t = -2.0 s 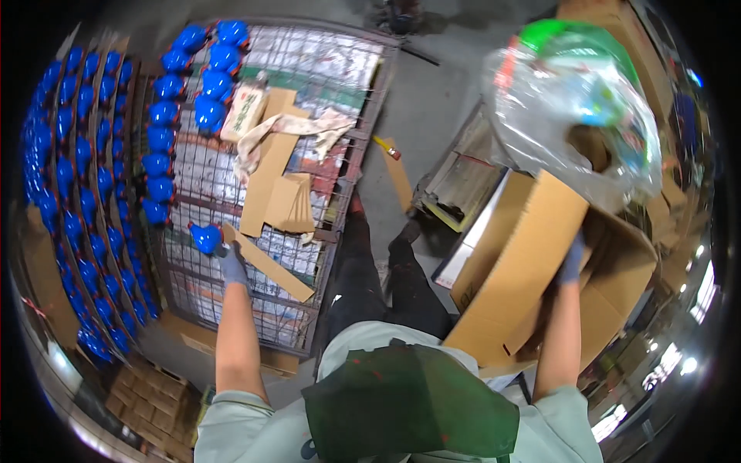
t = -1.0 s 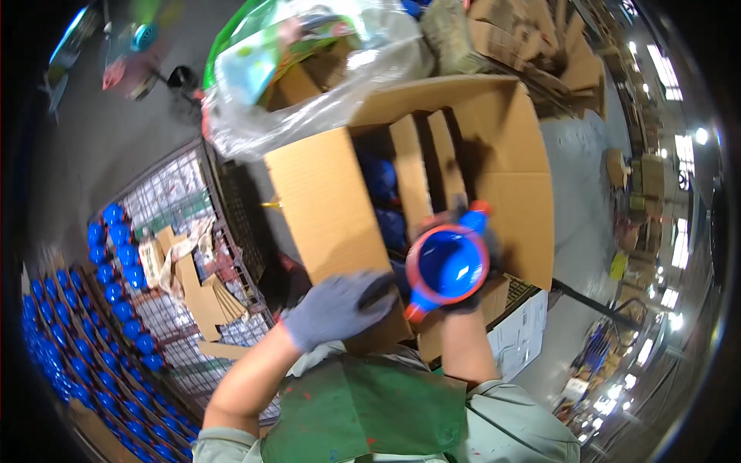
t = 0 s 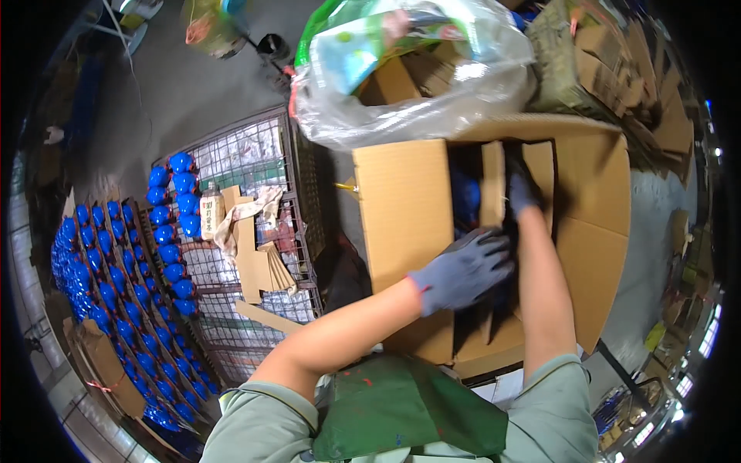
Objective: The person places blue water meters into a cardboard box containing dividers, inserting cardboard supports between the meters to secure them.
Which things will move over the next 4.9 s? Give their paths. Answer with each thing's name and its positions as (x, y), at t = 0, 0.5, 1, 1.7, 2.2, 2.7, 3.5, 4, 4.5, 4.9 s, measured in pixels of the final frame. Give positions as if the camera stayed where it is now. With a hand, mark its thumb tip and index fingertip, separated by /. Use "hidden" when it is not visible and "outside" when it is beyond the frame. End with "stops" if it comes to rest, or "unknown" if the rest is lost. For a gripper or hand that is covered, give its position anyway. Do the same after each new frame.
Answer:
blue water meter housing: (191, 225) (196, 228) (190, 240) (593, 343) (556, 152) hidden hidden hidden hidden hidden
bundle of long cardboard strips: (244, 245) (244, 245) (244, 245) (244, 245) (244, 245) (244, 245) (247, 241) (263, 284) (266, 307) (256, 385)
long cardboard strip: (269, 318) (269, 318) (269, 318) (269, 318) (269, 318) (269, 318) (269, 318) (269, 318) (254, 323) hidden
left hand: (482, 278)/(498, 257) (203, 240)/(204, 239) (183, 255)/(192, 258) (541, 208)/(540, 199) (524, 184)/(530, 185) (540, 230)/(537, 214) (264, 291)/(250, 284) (283, 324)/(280, 322) (295, 331)/(293, 329) (263, 396)/(273, 385)
right hand: (506, 162)/(504, 150) (450, 238)/(474, 203) (447, 241)/(474, 207) (597, 343)/(591, 314) (533, 150)/(546, 138) (521, 150)/(524, 138) (568, 162)/(568, 147) (449, 246)/(478, 212) (447, 243)/(470, 208) (417, 333)/(431, 309)

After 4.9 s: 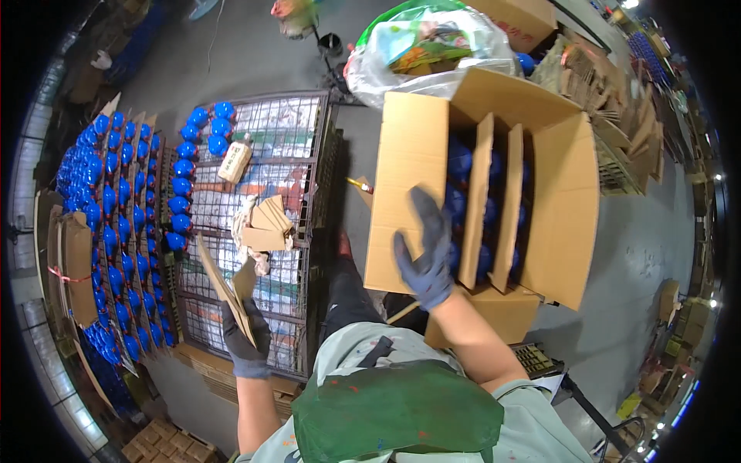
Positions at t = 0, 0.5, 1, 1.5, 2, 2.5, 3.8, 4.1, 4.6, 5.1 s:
bundle of long cardboard strips: (225, 289) (481, 219) (510, 201) (548, 177) hidden hidden hidden hidden hidden hidden
long cardboard strip: hidden hidden hidden hidden (582, 250) (571, 267) (422, 185) (291, 208) (287, 218) (287, 218)
long cardboard strip: hidden hidden (473, 207) (471, 183) stops
long cardboard strip: hidden hidden hidden hidden (548, 227) (547, 205) stops
long cardboard strip: hidden hidden hidden hidden (543, 193) (547, 190) (594, 220) stops
left hand: (226, 306)/(241, 297) (440, 304)/(428, 296) (472, 254)/(475, 214) (478, 275)/(494, 246) (480, 286)/(494, 273) (517, 244)/(525, 221) (396, 264)/(390, 228) (281, 238)/(279, 222) (211, 168)/(212, 171) (217, 169)/(224, 171)
right hand: (403, 231)/(419, 194) (472, 282)/(438, 274) (487, 240)/(488, 232) (528, 232)/(540, 228) (553, 282)/(558, 273) (536, 304)/(540, 291) (456, 252)/(467, 218) (421, 148)/(438, 118) (448, 169)/(455, 136) (446, 171)/(456, 139)

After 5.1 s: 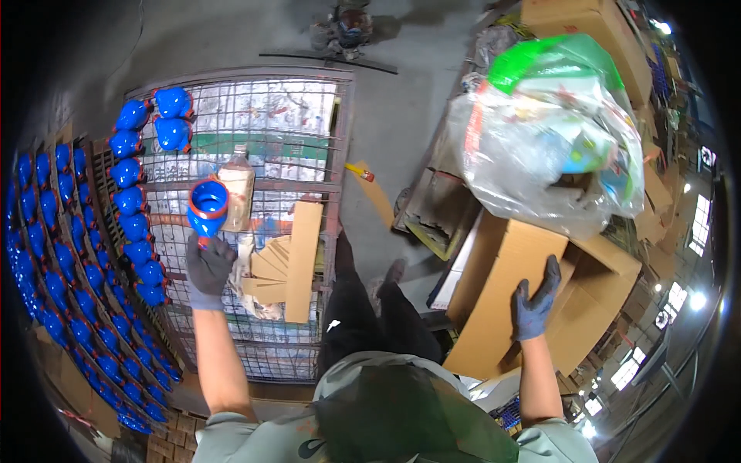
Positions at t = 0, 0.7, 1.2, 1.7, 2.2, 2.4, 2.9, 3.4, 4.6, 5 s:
blue water meter housing: (207, 208) (530, 352) hidden hidden hidden hidden hidden (506, 345) hidden hidden
blue water meter housing: (173, 134) (173, 134) (172, 135) (169, 139) (314, 224) (513, 349) (534, 386) (565, 331) (548, 335) (548, 335)
blue water meter housing: (173, 103) (173, 103) (173, 103) (170, 102) (353, 209) (525, 354) (540, 352) (534, 343) stops
long cardboard strip: (303, 262) (303, 262) (303, 262) (303, 262) (303, 262) (303, 262) (303, 262) (303, 262) (301, 245) (229, 300)
left hand: (195, 231)/(209, 235) (437, 309)/(437, 289) (178, 151)/(184, 155) (177, 114)/(184, 107) (314, 244)/(338, 248) (481, 369)/(481, 368) (507, 403)/(499, 404) (524, 331)/(525, 321) (300, 274)/(279, 271) (272, 285)/(264, 293)
right hand: (528, 284)/(550, 259) (501, 359)/(516, 338) (523, 298)/(556, 280) (524, 299)/(561, 285) (510, 305)/(552, 281) (549, 372)/(551, 320) (533, 361)/(553, 345) (551, 328)/(563, 317) (510, 305)/(529, 282) (513, 302)/(534, 280)

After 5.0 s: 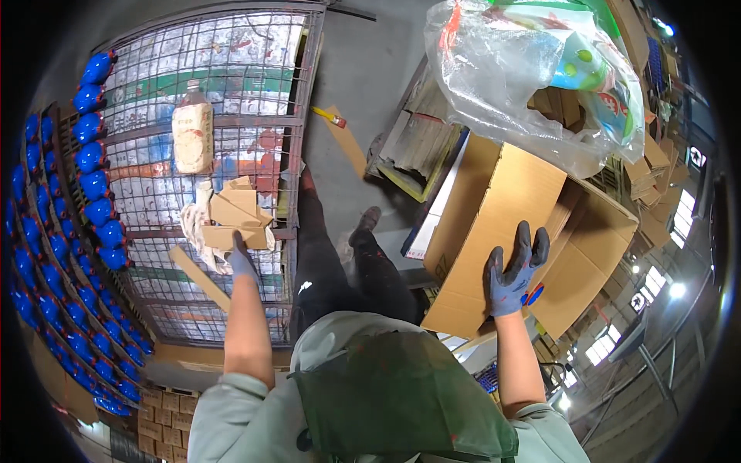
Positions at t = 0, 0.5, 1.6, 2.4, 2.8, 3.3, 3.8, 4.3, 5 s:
stack of small cardboard pieces: (236, 218) (246, 181) (265, 165) (257, 157) (261, 157) (273, 150) (259, 143) (234, 166) (479, 287)
stained white rag: (199, 229) (199, 229) (208, 257) stops
left hand: (236, 234)/(229, 245) (244, 190)/(238, 209) (220, 212)/(199, 215) (253, 159)/(229, 159) (260, 179)/(245, 159) (309, 151)/(250, 152) (278, 143)/(234, 150) (244, 164)/(235, 151) (490, 339)/(506, 312)

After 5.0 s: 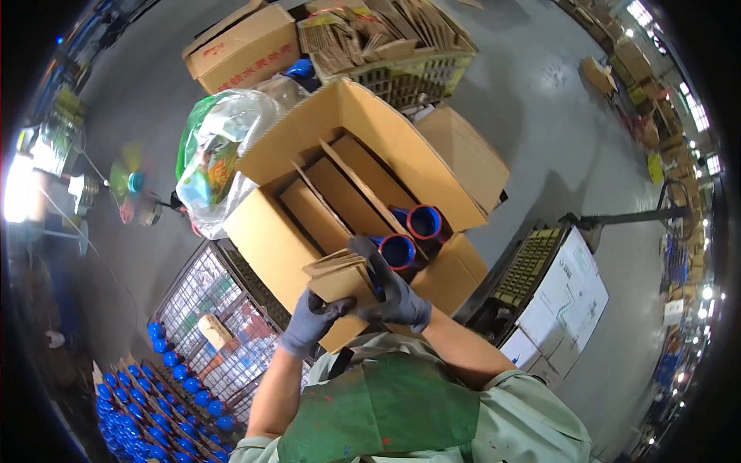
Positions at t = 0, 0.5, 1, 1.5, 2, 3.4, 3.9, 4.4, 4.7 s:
blue water meter housing: (226, 422) (226, 422) (226, 422) (226, 422) (226, 422) (226, 422) (229, 423) (240, 393) (233, 316)
stack of small cardboard pieces: (340, 279) (424, 304) (390, 277) (418, 267) hidden (254, 348) stops
left hand: (346, 307)/(338, 276) (317, 253)/(322, 245) (367, 253)/(366, 238) (395, 239)/(393, 226) (394, 212)/(394, 200) (272, 354)/(274, 349) (241, 424)/(248, 427) (256, 406)/(260, 399) (241, 342)/(246, 317)
right hand: (359, 316)/(353, 244) (438, 289)/(417, 267) (404, 272)/(394, 258) (430, 273)/(426, 255) (504, 277)/(468, 249) (288, 255)/(274, 220) (320, 211)/(315, 177) (320, 221)/(314, 189) (277, 267)/(274, 225)

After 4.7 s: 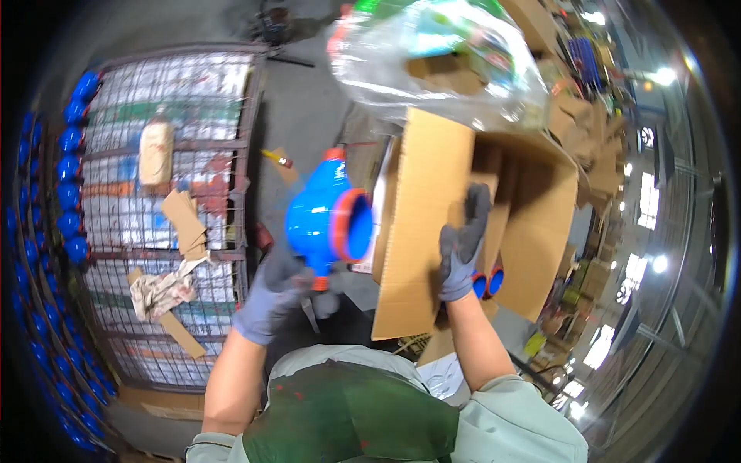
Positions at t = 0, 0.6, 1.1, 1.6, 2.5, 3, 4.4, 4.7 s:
blue water meter housing: (328, 220) (466, 238) stops
blue water meter housing: (76, 248) (76, 248) (81, 244) (75, 259) (515, 315) (553, 293) (497, 235) (497, 236)
blue water meter housing: (70, 223) (70, 223) (70, 223) (67, 229) (528, 275) (486, 233) stops
left hand: (316, 272)/(315, 223) (228, 287)/(226, 272) (90, 253)/(98, 251) (76, 241)/(78, 230) (448, 333)/(453, 329) (503, 306)/(494, 308) (472, 214)/(467, 210) (461, 276)/(477, 252)
right hand: (448, 229)/(478, 191) (462, 230)/(463, 206) (461, 225)/(481, 195) (456, 217)/(479, 190) (538, 280)/(532, 238) (530, 253)/(523, 222) (488, 207)/(487, 198) (490, 206)/(492, 195)

